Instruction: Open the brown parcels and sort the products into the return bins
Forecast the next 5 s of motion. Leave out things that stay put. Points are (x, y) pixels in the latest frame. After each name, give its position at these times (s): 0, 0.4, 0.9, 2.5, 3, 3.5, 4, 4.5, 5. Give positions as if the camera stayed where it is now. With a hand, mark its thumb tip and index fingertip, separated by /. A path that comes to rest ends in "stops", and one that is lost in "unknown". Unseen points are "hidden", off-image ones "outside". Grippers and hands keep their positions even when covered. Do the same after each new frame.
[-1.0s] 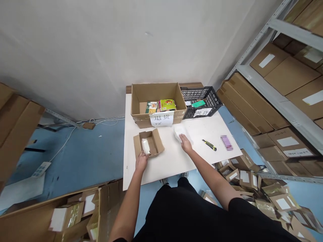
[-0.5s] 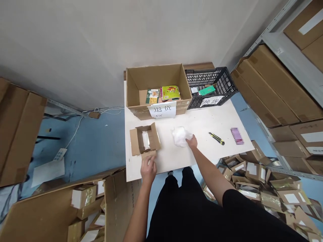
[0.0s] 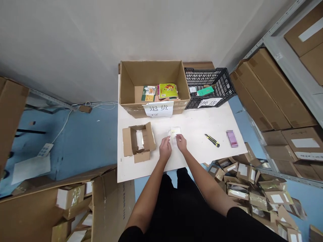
white wrapping sheet: (175, 135) (174, 135) (177, 137) (186, 133) (188, 135) stops
small yellow and pink book: (175, 134) (175, 134) (179, 138) (179, 138) (180, 136) (183, 140) (191, 133) (200, 122) (197, 114)
left hand: (168, 143)/(170, 136) (169, 150)/(168, 141) (169, 150)/(169, 144) (171, 142)/(172, 139) unknown
right hand: (175, 140)/(174, 135) (176, 139)/(176, 138) (186, 134)/(185, 135) (191, 142)/(192, 133) (185, 148)/(182, 138) (187, 147)/(184, 138) (195, 137)/(194, 127) (216, 132)/(210, 119) (222, 126)/(218, 116)

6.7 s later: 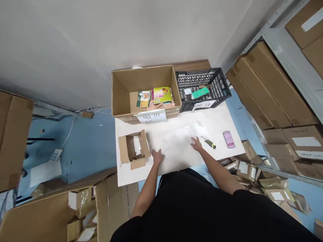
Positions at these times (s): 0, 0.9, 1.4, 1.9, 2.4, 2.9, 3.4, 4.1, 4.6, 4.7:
small open cardboard box: (134, 148) (137, 147) (141, 149) (174, 145) (256, 163) outside hidden hidden hidden hidden
white wrapping sheet: (178, 143) (160, 142) (140, 145) (174, 147) (261, 164) outside hidden hidden hidden hidden
left hand: (164, 155)/(161, 148) (142, 162)/(140, 155) (144, 164)/(147, 161) (172, 162)/(176, 160) (245, 174)/(249, 173) outside (271, 179)/(280, 176) (111, 236)/(103, 227) outside outside
right hand: (191, 143)/(191, 138) (166, 148)/(167, 140) (145, 154)/(146, 151) (176, 158)/(173, 153) (259, 188)/(263, 181) outside (282, 187)/(289, 181) (127, 210)/(115, 204) outside outside

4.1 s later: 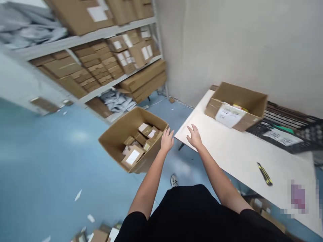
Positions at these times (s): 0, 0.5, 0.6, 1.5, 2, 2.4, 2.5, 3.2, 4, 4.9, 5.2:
taped brown parcel with white label: hidden (144, 142) (144, 142) (135, 152) (147, 127) (204, 127) (209, 129) (219, 137) (228, 140) (230, 139) (231, 140)
yellow and black utility knife: (264, 173) (264, 173) (264, 173) (264, 173) (264, 173) (264, 173) (264, 173) (264, 173) (264, 173) (235, 135) (238, 142)
left hand: (173, 139)/(175, 131) (137, 151)/(134, 145) (137, 156)/(132, 151) (135, 161)/(130, 156) (145, 137)/(142, 131) (195, 134)/(197, 126) (201, 136)/(203, 128) (216, 133)/(219, 126) (223, 144)/(228, 134) (230, 147)/(229, 135) (228, 146)/(229, 135)
right hand: (188, 136)/(187, 127) (148, 136)/(143, 130) (145, 138)/(140, 133) (144, 152)/(139, 147) (157, 132)/(154, 125) (209, 138)/(210, 129) (214, 140)/(216, 132) (226, 143)/(227, 144) (253, 157)/(257, 154) (234, 139)/(234, 133) (229, 147)/(233, 138)

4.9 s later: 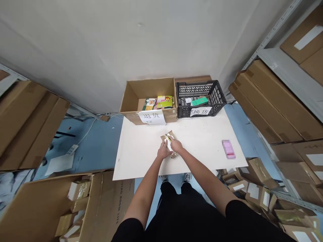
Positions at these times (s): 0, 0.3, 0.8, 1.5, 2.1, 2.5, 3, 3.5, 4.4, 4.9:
taped brown parcel with white label: (170, 143) (171, 144) (173, 144) (173, 148) (175, 148) (176, 147) (175, 144) (174, 144) (175, 147) (177, 147)
yellow and black utility knife: (170, 139) (175, 145) (183, 154) (186, 139) (187, 148) (190, 151) (184, 132) (189, 144) (187, 148) (192, 150)
left hand: (173, 152)/(167, 139) (171, 153)/(167, 140) (174, 153)/(169, 139) (180, 154)/(174, 147) (183, 151)/(176, 145) (182, 150)/(177, 146) (171, 152)/(169, 147) (177, 156)/(178, 144) (179, 153)/(180, 148) (176, 150)/(174, 142)
right hand: (171, 144)/(169, 136) (171, 154)/(171, 141) (186, 160)/(183, 151) (184, 144)/(188, 135) (189, 154)/(188, 145) (192, 156)/(191, 148) (179, 138)/(187, 131) (183, 148)/(191, 141) (185, 153)/(186, 145) (187, 153)/(196, 147)

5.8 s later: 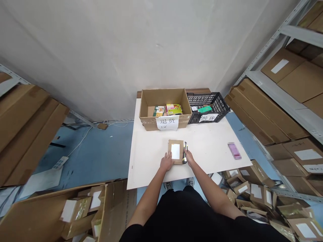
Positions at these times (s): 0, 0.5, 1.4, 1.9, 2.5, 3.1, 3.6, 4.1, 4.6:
taped brown parcel with white label: (176, 151) (162, 151) (170, 149) (176, 150) (193, 149) stops
yellow and black utility knife: (185, 153) (171, 152) (171, 147) (187, 159) (211, 150) (212, 152) (217, 155) (207, 143) (209, 152)
left hand: (173, 160)/(172, 152) (155, 156)/(161, 146) (169, 157)/(169, 148) (176, 157)/(172, 149) (191, 155)/(191, 153) (192, 154)/(191, 154) (193, 154)/(192, 153) (192, 156)/(187, 151) (190, 156)/(195, 150)
right hand: (185, 147)/(183, 151) (171, 146)/(170, 149) (173, 151)/(170, 144) (190, 162)/(186, 158) (211, 154)/(209, 148) (211, 157)/(208, 151) (216, 159)/(212, 153) (198, 148)/(203, 139) (200, 156)/(207, 150)

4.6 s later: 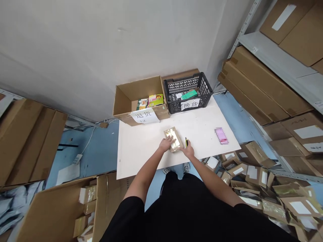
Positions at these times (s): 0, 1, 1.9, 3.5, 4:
taped brown parcel with white label: (173, 139) (171, 141) (172, 140) (164, 141) (165, 142)
yellow and black utility knife: (186, 143) (186, 140) (199, 138) (189, 142) (189, 142)
left hand: (171, 147)/(176, 140) (176, 146)/(172, 139) (170, 142)/(167, 134) (156, 142)/(156, 136) (166, 154)/(166, 156)
right hand: (180, 146)/(188, 139) (185, 143)/(185, 137) (200, 139)/(204, 138) (170, 140)/(176, 134) (172, 141)/(173, 139)

